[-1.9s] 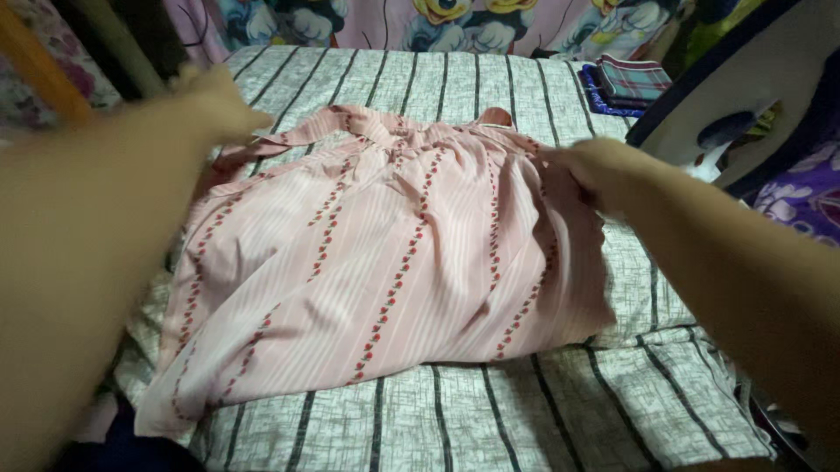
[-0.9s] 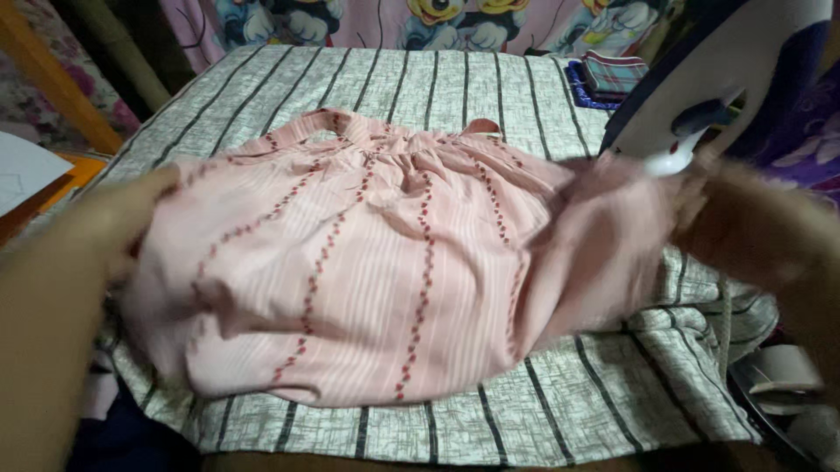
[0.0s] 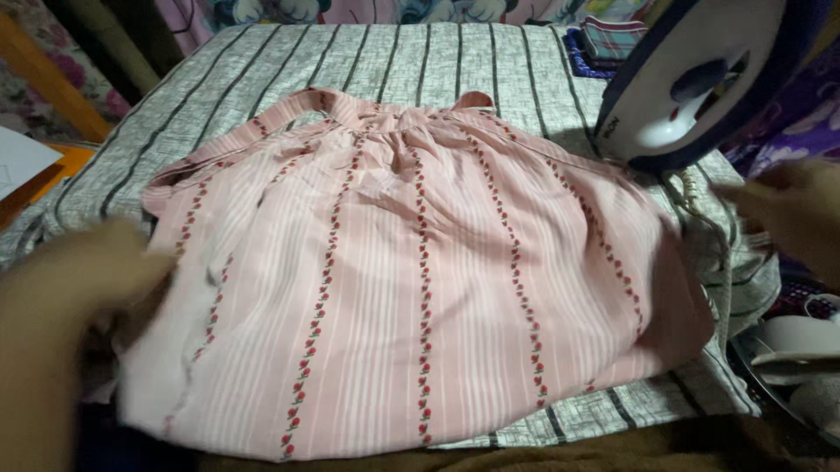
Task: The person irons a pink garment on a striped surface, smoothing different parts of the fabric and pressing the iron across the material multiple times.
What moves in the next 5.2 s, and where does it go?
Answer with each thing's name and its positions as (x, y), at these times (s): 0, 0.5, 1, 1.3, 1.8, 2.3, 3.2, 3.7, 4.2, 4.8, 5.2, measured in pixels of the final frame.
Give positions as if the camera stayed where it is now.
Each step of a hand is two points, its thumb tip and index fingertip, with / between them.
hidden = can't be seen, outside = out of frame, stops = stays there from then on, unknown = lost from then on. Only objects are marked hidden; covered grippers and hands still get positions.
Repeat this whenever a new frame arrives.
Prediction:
pink striped garment with red flowers: (400, 282) (458, 276) (453, 265) (451, 266) (458, 254) (452, 258) (446, 262) (451, 258) (450, 264) (455, 259) (456, 259)
white and blue clothes iron: (696, 79) (733, 49) (660, 174) (649, 194) (625, 183) (570, 153) (600, 179) (599, 188) (570, 162) (584, 158) (556, 139)
left hand: (177, 259)/(143, 257) (437, 109)/(432, 115) (484, 121)/(479, 112) (489, 108)/(460, 114) (486, 91)/(484, 77) (441, 129)/(417, 119) (436, 106)/(413, 109) (450, 101)/(441, 105) (445, 104)/(439, 111) (453, 97)/(451, 104) (476, 88)/(472, 104)
right hand: (705, 214)/(723, 205) (750, 63)/(770, 38) (666, 176)/(671, 163) (639, 202)/(662, 196) (613, 179)/(638, 175) (557, 140)/(589, 139) (585, 166)/(621, 176) (582, 164)/(612, 163) (556, 142)/(592, 159) (565, 135)/(597, 147) (546, 118)/(581, 139)

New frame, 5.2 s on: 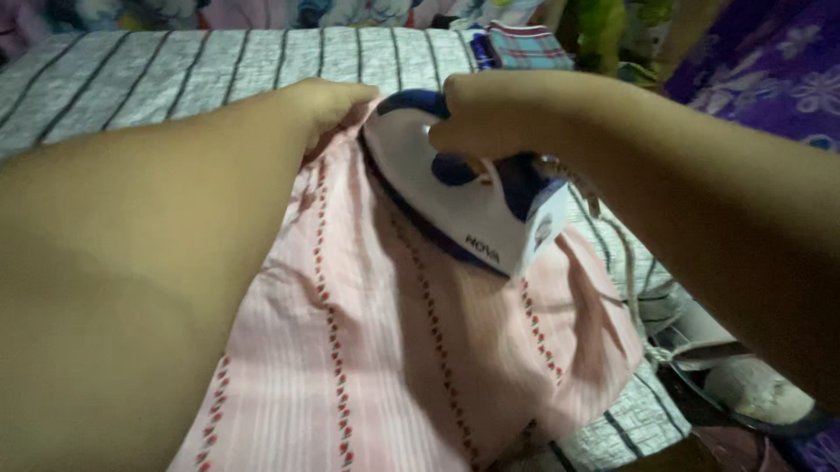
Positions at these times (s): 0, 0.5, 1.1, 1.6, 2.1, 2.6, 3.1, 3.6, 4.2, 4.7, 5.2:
pink striped garment with red flowers: (374, 302) (374, 288) (359, 300) (354, 310) (359, 311) (361, 312) (361, 312) (358, 302) (353, 316) (355, 315) (360, 315)
white and blue clothes iron: (459, 184) (487, 197) (510, 190) (507, 188) (510, 184) (520, 185) (457, 192) (483, 224) (492, 249) (413, 201) (425, 203)
left hand: (374, 98)/(373, 115) (386, 93)/(384, 89) (193, 105)/(185, 101) (293, 170)/(259, 142) (293, 183)/(262, 146) (295, 178)/(273, 141) (290, 168)/(255, 145) (265, 149)/(241, 144) (233, 158)/(235, 168) (225, 156)/(243, 169) (222, 156)/(240, 171)
right hand: (449, 143)/(490, 163) (485, 160)/(517, 182) (492, 150)/(530, 173) (486, 146)/(522, 155) (486, 141)/(514, 154) (493, 146)/(523, 152) (437, 158)/(475, 174) (467, 189)/(496, 182) (472, 207)/(505, 199) (394, 162)/(439, 183) (403, 170)/(442, 182)

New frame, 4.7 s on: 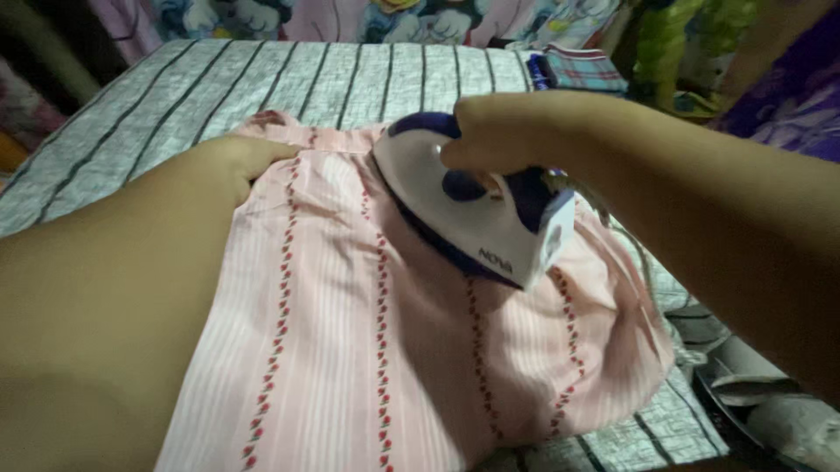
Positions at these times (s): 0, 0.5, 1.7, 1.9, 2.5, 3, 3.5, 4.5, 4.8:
white and blue clothes iron: (470, 197) (480, 200) (486, 208) (504, 219) (478, 198) (486, 202) (468, 191) (515, 225) (455, 189)
left hand: (303, 149)/(316, 162) (300, 149)/(313, 164) (298, 123)/(304, 131) (303, 114)/(287, 112) (380, 113)/(369, 107) (322, 158)/(286, 151) (302, 139)/(293, 147) (285, 155)/(286, 163) (292, 156)/(294, 164)
right hand: (457, 160)/(495, 182) (464, 168)/(497, 182) (470, 173)/(507, 190) (491, 181)/(525, 196) (461, 160)/(494, 173) (467, 165)/(508, 187) (454, 158)/(481, 161) (497, 187)/(524, 174) (437, 157)/(469, 166)

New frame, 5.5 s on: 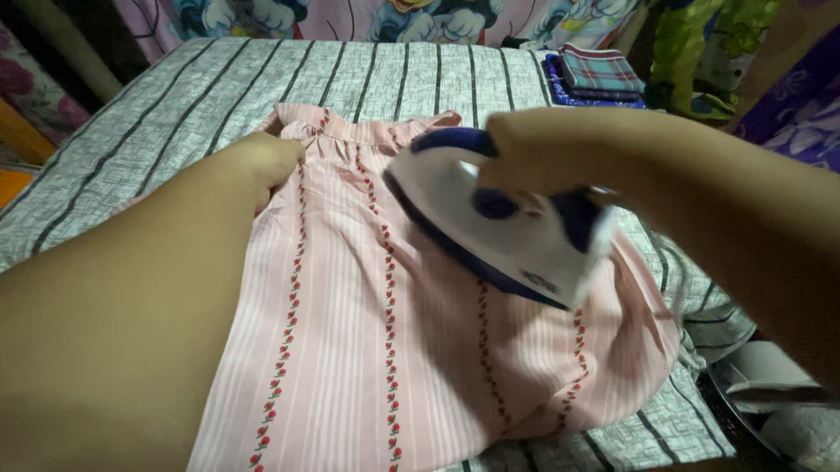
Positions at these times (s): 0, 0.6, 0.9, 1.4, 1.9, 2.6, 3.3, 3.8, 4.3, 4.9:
pink striped garment with red flowers: (407, 302) (409, 300) (405, 291) (406, 290) (412, 295) (415, 299) (409, 288) (413, 292) (412, 294) (423, 298)
white and blue clothes iron: (499, 216) (475, 203) (641, 304) (668, 330) (684, 367) (543, 240) (711, 353) (703, 341) (689, 329) (661, 329)
left hand: (304, 158)/(306, 158) (305, 160)/(306, 165) (306, 155)/(310, 148) (377, 137)/(363, 95) (485, 193)/(482, 180) (487, 152)/(483, 142) (391, 143)/(383, 128) (458, 155)/(464, 124) (491, 156)/(494, 144) (566, 199)/(562, 185)
right hand: (484, 182)/(514, 188) (460, 167)/(495, 181) (627, 264)/(665, 254) (664, 290)/(687, 272) (683, 332)/(700, 319) (523, 210)/(559, 200) (712, 312)/(745, 305) (697, 299)/(729, 289) (685, 289)/(726, 291) (650, 294)/(689, 290)

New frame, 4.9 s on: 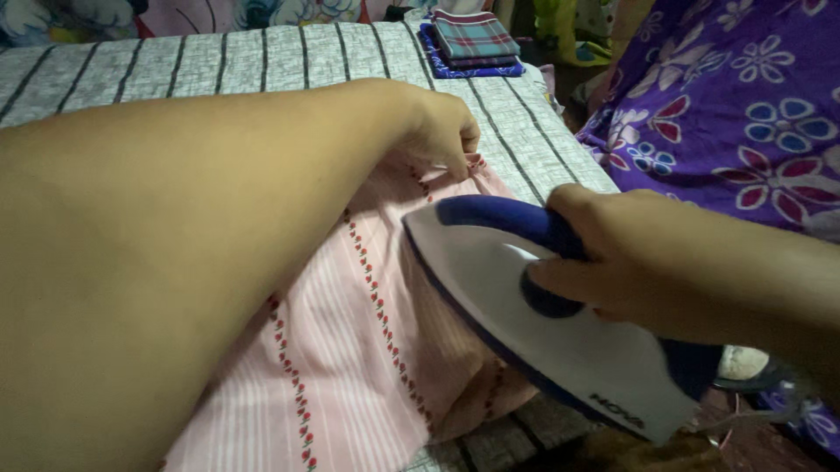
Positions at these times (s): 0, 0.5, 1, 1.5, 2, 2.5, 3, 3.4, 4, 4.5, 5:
pink striped garment with red flowers: (335, 315) (307, 307) (293, 302) (285, 305) (285, 318) (281, 320) (288, 317) (285, 327) (283, 317) (279, 320) (287, 321)
white and blue clothes iron: (558, 308) (520, 264) (385, 180) (499, 218) (437, 201) (386, 174) (483, 219) (382, 172) (427, 186) (487, 226) (389, 174)
left hand: (460, 180)/(455, 165) (266, 134)/(207, 118) (197, 102)/(179, 115) outside outside outside (10, 235)/outside outside outside outside (1, 240)/outside
right hand: (541, 276)/(578, 262) (506, 234)/(539, 215) (368, 150)/(412, 166) (476, 182)/(508, 168) (418, 165)/(452, 156) (367, 143)/(408, 157) (453, 182)/(489, 166) (360, 140)/(404, 153) (403, 154)/(441, 158) (465, 184)/(501, 171) (369, 141)/(404, 152)

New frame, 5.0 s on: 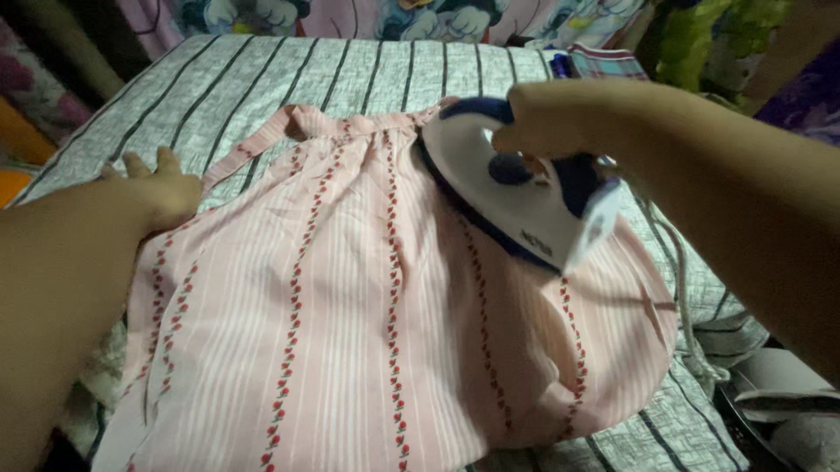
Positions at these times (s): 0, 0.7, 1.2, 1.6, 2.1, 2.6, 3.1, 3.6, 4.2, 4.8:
white and blue clothes iron: (516, 182) (505, 174) (580, 233) (525, 193) (556, 217) (557, 230) (475, 193) (508, 227) (539, 242) (446, 180)
left hand: (193, 178)/(159, 143) (197, 178)/(162, 143) (199, 173)/(161, 143) (312, 206)/(241, 171) (263, 170)/(266, 182) (225, 159)/(214, 161) (215, 159)/(197, 163) (217, 154)/(206, 162) (216, 148)/(207, 157) (218, 152)/(209, 166)
right hand: (507, 149)/(535, 164) (490, 143)/(520, 154) (564, 192)/(599, 189) (511, 158)/(544, 175) (536, 184)/(563, 170) (539, 194)/(561, 184) (464, 163)/(486, 152) (490, 192)/(515, 178) (515, 202)/(545, 187) (431, 143)/(467, 151)

